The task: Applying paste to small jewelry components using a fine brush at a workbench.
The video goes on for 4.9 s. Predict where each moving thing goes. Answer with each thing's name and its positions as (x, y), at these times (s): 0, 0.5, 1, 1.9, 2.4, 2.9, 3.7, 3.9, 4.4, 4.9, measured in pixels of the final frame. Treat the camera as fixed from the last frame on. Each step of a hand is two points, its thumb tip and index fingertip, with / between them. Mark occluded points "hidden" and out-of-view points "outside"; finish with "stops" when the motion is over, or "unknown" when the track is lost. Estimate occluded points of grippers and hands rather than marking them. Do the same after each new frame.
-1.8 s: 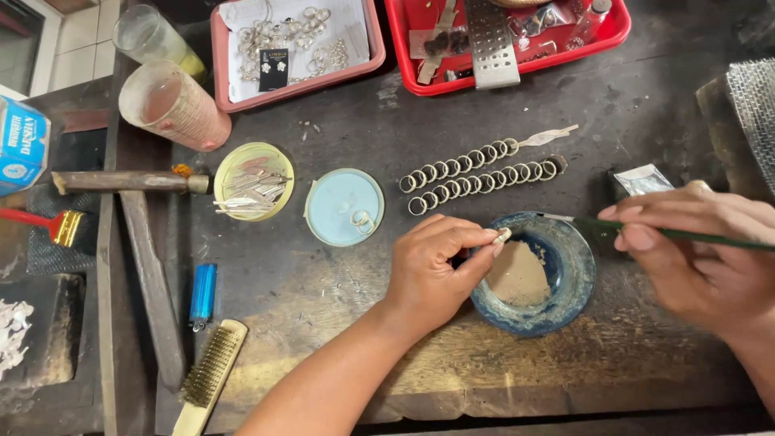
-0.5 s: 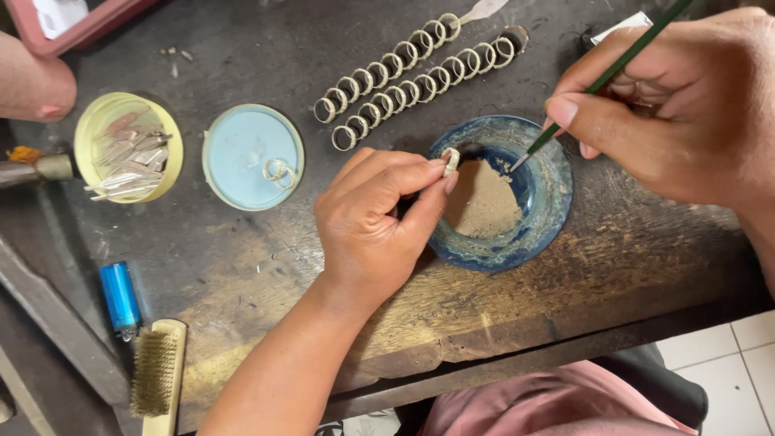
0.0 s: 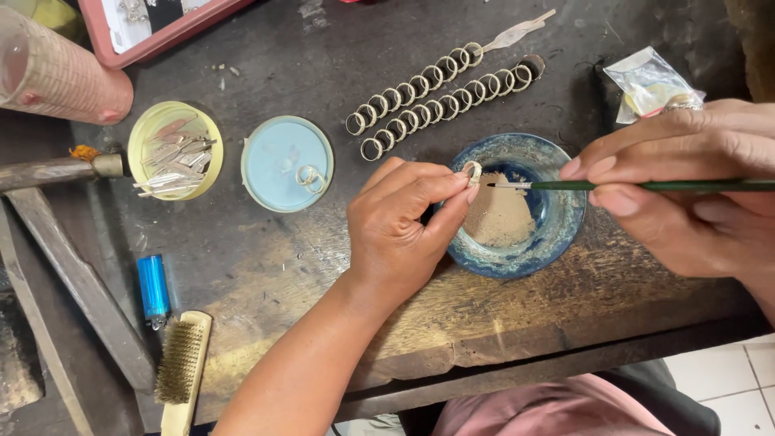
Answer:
fine green-handled paintbrush: (642, 185) (630, 191) (630, 196) (623, 138) (621, 136) (621, 134) (618, 132) (619, 132) (620, 134) (656, 119)
right hand: (599, 184)/(592, 166) (585, 192)/(576, 169) (587, 195)/(575, 173) (612, 131)/(592, 139) (614, 127)/(593, 140) (608, 123)/(592, 142) (607, 121)/(592, 139) (608, 121)/(593, 137) (608, 123)/(593, 140) (598, 132)/(582, 143)

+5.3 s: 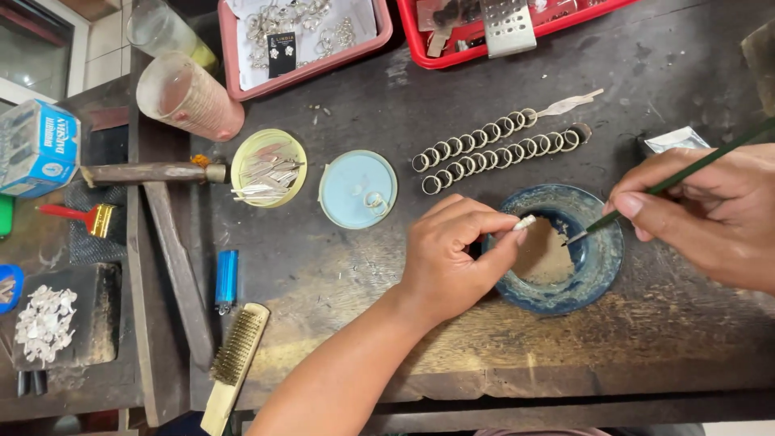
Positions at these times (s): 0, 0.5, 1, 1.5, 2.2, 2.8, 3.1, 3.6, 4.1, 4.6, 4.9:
fine green-handled paintbrush: (672, 182) (673, 180) (681, 177) (685, 176) (656, 179) (680, 180) (640, 217) (681, 272) (673, 179) (640, 165) (638, 167)
left hand: (522, 227)/(517, 227) (523, 228)/(520, 226) (525, 227)/(519, 225) (524, 226)/(519, 226) (516, 226)/(520, 225) (521, 226)/(522, 227) (522, 227)/(522, 225) (516, 224)/(514, 225) (513, 221)/(513, 223) stops
right hand: (622, 196)/(610, 204) (622, 197)/(613, 205) (622, 197)/(614, 204) (625, 198)/(615, 200) (603, 180)/(608, 193) (611, 202)/(611, 215) (591, 255)/(598, 255) (639, 262)/(633, 257) (673, 160)/(668, 195) (607, 170)/(601, 173) (604, 170)/(597, 175)

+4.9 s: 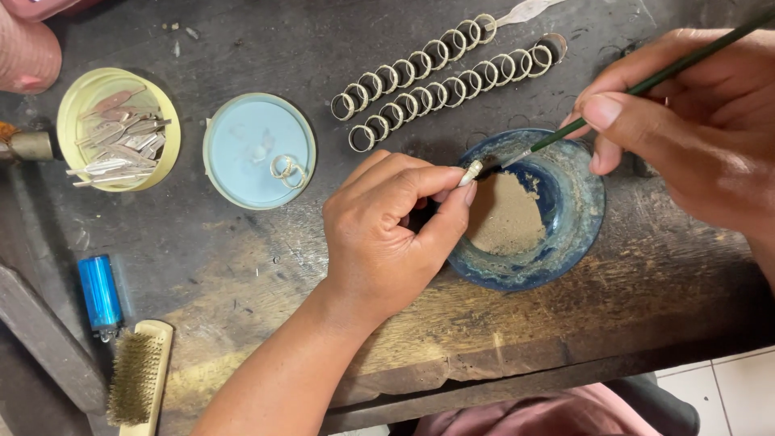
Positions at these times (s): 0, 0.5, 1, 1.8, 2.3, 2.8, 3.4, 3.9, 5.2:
fine green-handled paintbrush: (637, 90) (635, 94) (638, 91) (646, 76) (649, 74) (640, 79) (678, 167) (668, 178) (715, 117)
right hand: (591, 97)/(578, 104) (586, 100)/(578, 108) (587, 98)/(581, 107) (606, 79)/(595, 91) (593, 77)/(591, 97) (592, 79)/(589, 98) (653, 171)/(621, 152) (620, 186)/(605, 163) (618, 172)/(598, 166)

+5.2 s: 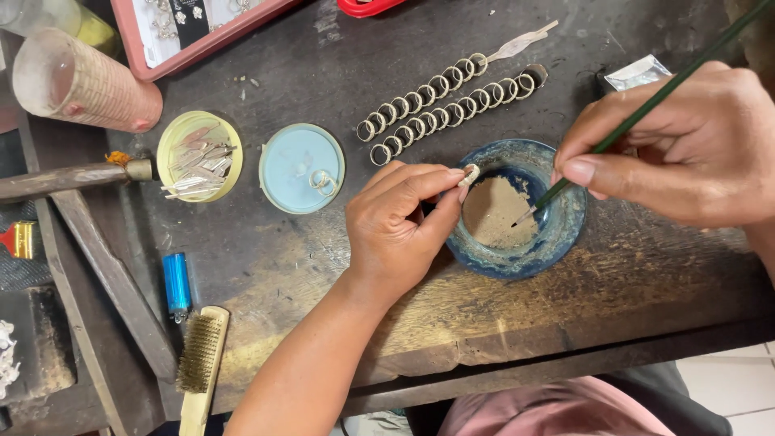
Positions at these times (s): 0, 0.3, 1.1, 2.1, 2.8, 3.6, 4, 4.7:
fine green-handled paintbrush: (632, 119) (580, 139) hidden (599, 102) (627, 139) (601, 199) (586, 222) (587, 231)
small silver ring: (469, 174) (464, 173) (461, 183) (470, 179) (469, 182) (467, 188) stops
left hand: (460, 182)/(463, 176) (456, 178)/(458, 173) (453, 183)/(457, 181) (466, 183)/(464, 181) (464, 188)/(464, 187) (465, 194)/(462, 195) (468, 198)/(462, 200) (470, 198)/(465, 202)
right hand: (566, 165)/(555, 162) (540, 191)/(544, 194) unknown

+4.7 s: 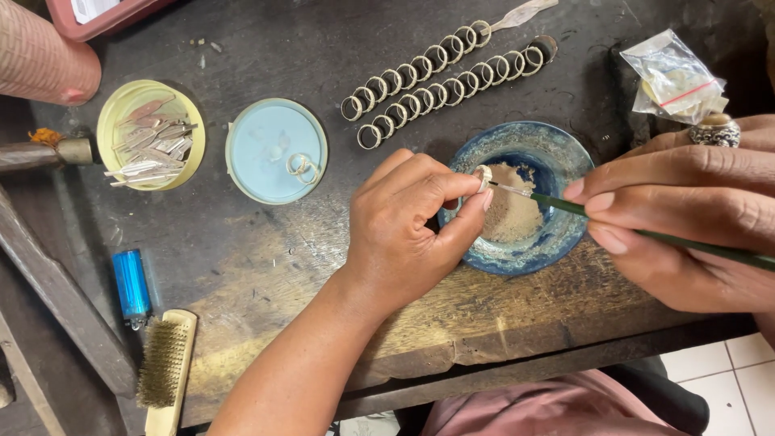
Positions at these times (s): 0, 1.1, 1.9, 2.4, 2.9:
fine green-handled paintbrush: (636, 228) (661, 207) (646, 80) (695, 140) (662, 201)
left hand: (484, 186)/(480, 191) (479, 185)/(479, 189) (468, 180)/(468, 180) stops
right hand: (598, 231)/(588, 205) (627, 197)/(614, 181) (587, 88)/(596, 106) (628, 139)/(625, 132) (586, 190)/(579, 168)

